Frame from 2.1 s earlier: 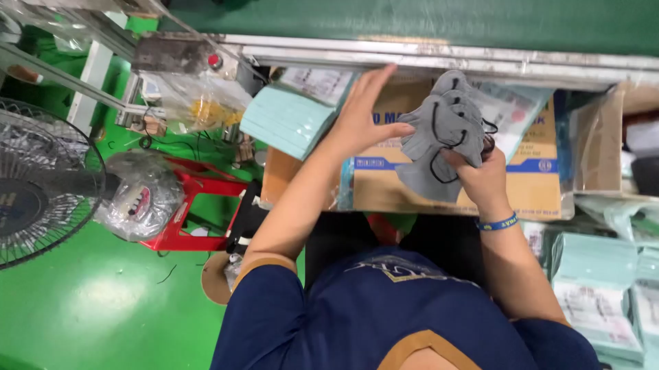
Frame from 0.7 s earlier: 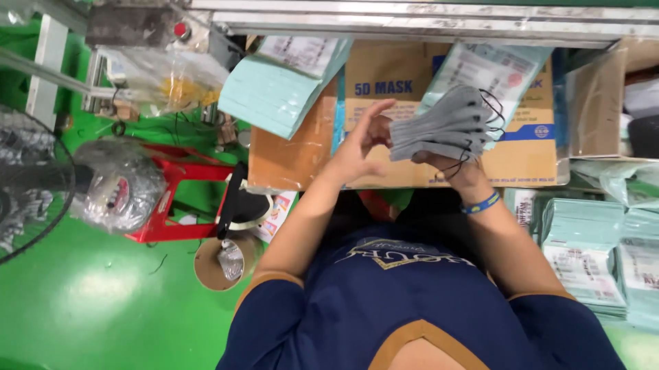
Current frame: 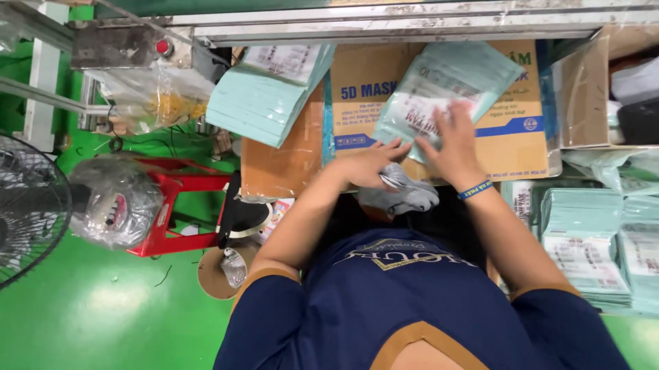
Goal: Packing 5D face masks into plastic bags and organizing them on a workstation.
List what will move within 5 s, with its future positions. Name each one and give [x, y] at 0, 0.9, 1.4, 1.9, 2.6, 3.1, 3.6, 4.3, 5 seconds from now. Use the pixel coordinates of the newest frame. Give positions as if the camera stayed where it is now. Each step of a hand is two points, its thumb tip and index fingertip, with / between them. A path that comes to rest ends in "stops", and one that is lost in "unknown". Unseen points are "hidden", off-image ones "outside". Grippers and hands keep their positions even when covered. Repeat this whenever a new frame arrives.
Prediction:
stack of gray face masks: [402, 191] [408, 199] [384, 162] [434, 167] [424, 217] [442, 214] [411, 216] hidden hidden
teal printed plastic bag: [438, 101] [404, 108] [404, 147] [404, 170] [384, 215] [422, 206] [524, 201] hidden hidden
left hand: [394, 192]/[407, 149] [396, 196]/[407, 185] [379, 156]/[385, 142] [398, 168]/[413, 164] [405, 186]/[403, 180] [403, 190]/[401, 184] [392, 205]/[393, 198] [275, 9]/outside outside
right hand: [416, 143]/[428, 111] [417, 139]/[418, 119] [417, 157]/[412, 138] [391, 205]/[389, 166] [423, 180]/[422, 172] [469, 170]/[469, 171] [440, 188]/[432, 181] [538, 111]/[532, 110] [379, 67]/[382, 39]

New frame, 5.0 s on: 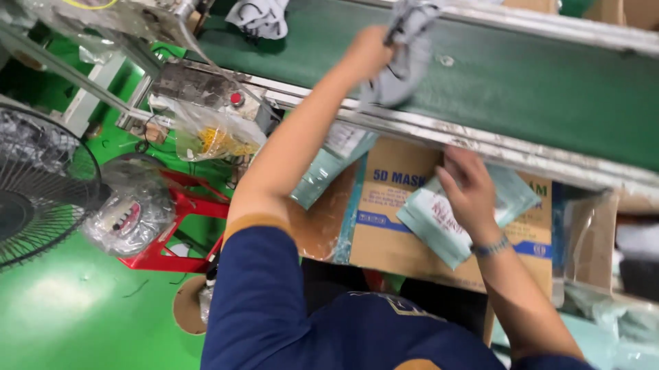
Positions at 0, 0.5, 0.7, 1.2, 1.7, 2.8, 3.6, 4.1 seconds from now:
stack of gray face masks: [404, 57] [442, 230] [436, 241] [419, 243] [398, 255] [421, 280] [426, 259] [451, 240]
teal printed plastic bag: [453, 216] [453, 216] [453, 216] [453, 216] [453, 216] [476, 207] [480, 261] [470, 244]
left hand: [398, 46]/[392, 44] [420, 198]/[408, 142] [423, 239]/[433, 214] [409, 260]/[419, 241] [392, 261]/[398, 217] [413, 281]/[436, 236] [411, 256]/[423, 241] [426, 244]/[433, 236]
right hand: [440, 173]/[449, 151] [446, 248]/[448, 229] [447, 256]/[446, 236] [420, 245]/[434, 235] [401, 262]/[403, 237] [443, 240]/[447, 239] [478, 250]/[461, 238] [422, 265]/[431, 234]

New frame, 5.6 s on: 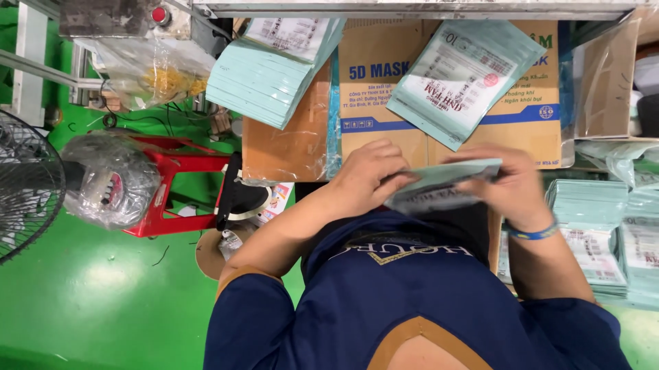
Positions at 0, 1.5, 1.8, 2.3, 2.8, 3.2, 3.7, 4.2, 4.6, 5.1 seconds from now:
stack of gray face masks: hidden outside outside outside [412, 115] [387, 126] [373, 129] [392, 122] [402, 143] [405, 172]
left hand: [410, 183]/[402, 177] outside outside outside [398, 138]/[387, 66] [373, 145]/[368, 101] [372, 159]/[371, 100] [382, 147]/[378, 109] [381, 163]/[383, 126] [400, 172]/[418, 118]
right hand: [466, 175]/[460, 160] [570, 97]/[554, 97] [498, 107]/[489, 105] [364, 71]/outside [420, 134]/[420, 119] [392, 147]/[397, 109] [373, 154]/[379, 109] [389, 150]/[394, 119] [395, 168]/[396, 132] [437, 113]/[439, 108]

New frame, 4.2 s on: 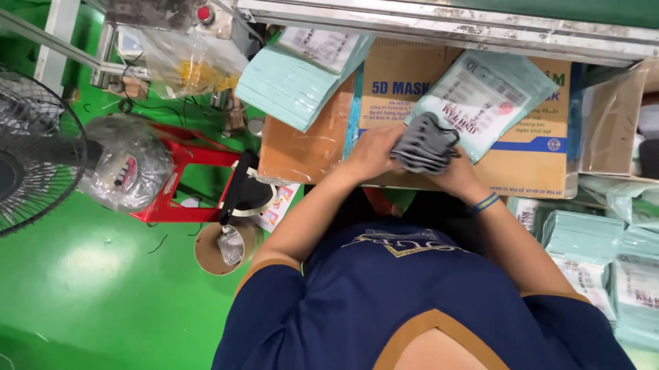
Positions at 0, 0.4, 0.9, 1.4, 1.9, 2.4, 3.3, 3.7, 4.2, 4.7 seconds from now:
stack of gray face masks: [424, 144] [439, 161] [429, 192] [431, 192] [429, 157] [449, 130] [441, 232] [443, 228] [477, 229] hidden
teal printed plastic bag: [479, 103] [479, 103] [478, 107] [467, 118] [487, 121] [499, 120] [447, 221] [451, 217] [479, 215] outside
left hand: [409, 166]/[408, 131] [413, 178]/[418, 145] [422, 191]/[443, 144] [428, 193]/[434, 173] [413, 165]/[425, 149] [427, 136]/[434, 122] [438, 197]/[441, 161] [433, 200]/[433, 192] [436, 205]/[422, 196] [408, 132]/[408, 128]
right hand: [415, 170]/[422, 142] [423, 185]/[428, 153] [459, 143]/[461, 138] [457, 127]/[462, 128] [471, 126]/[459, 125] [441, 148]/[452, 114] [462, 193]/[457, 187] [475, 192]/[473, 186] [522, 190]/[523, 182] outside

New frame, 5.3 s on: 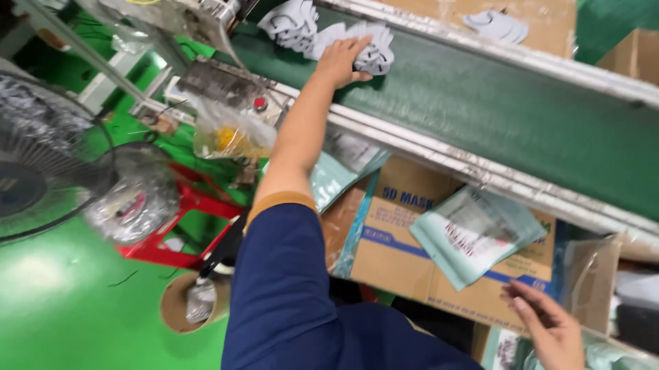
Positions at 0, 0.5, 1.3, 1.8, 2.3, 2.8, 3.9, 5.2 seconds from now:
stack of gray face masks: [358, 47] [449, 123] [405, 267] [408, 270] [439, 273] [388, 268] [433, 275] [451, 360]
teal printed plastic bag: [474, 234] [474, 234] [474, 234] [474, 234] [474, 234] [477, 237] [493, 272] [446, 349]
left hand: [367, 81]/[370, 37] [445, 112]/[441, 103] [400, 284]/[414, 238] [398, 290]/[407, 246] [410, 302]/[422, 252] [383, 289]/[393, 269] [417, 284]/[433, 270] [455, 366]/[463, 347]
right hand: [520, 304]/[515, 285] [446, 243]/[485, 204] [415, 291]/[422, 259] [411, 298]/[425, 266] [428, 292]/[433, 270] [455, 279]/[458, 270] [475, 270]/[464, 261] [450, 349]/[458, 309]

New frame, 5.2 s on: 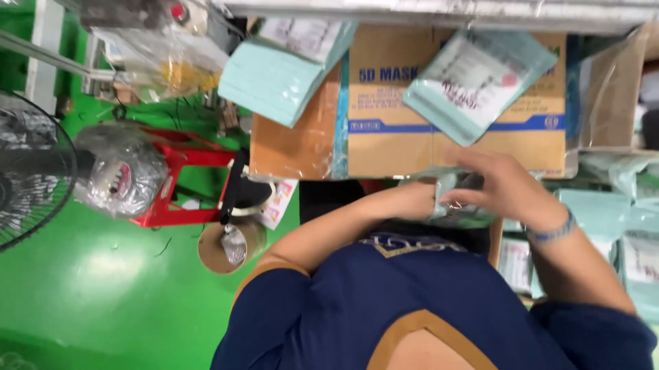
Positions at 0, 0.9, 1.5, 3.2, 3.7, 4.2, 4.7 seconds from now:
stack of gray face masks: hidden hidden outside outside outside [445, 98] [403, 134]
left hand: [463, 204]/[470, 186] [429, 188]/[422, 183] [410, 141]/[411, 130] outside outside [408, 116]/[401, 39] [395, 153]/[392, 105]
right hand: [451, 187]/[451, 144] [486, 179]/[480, 171] outside unknown

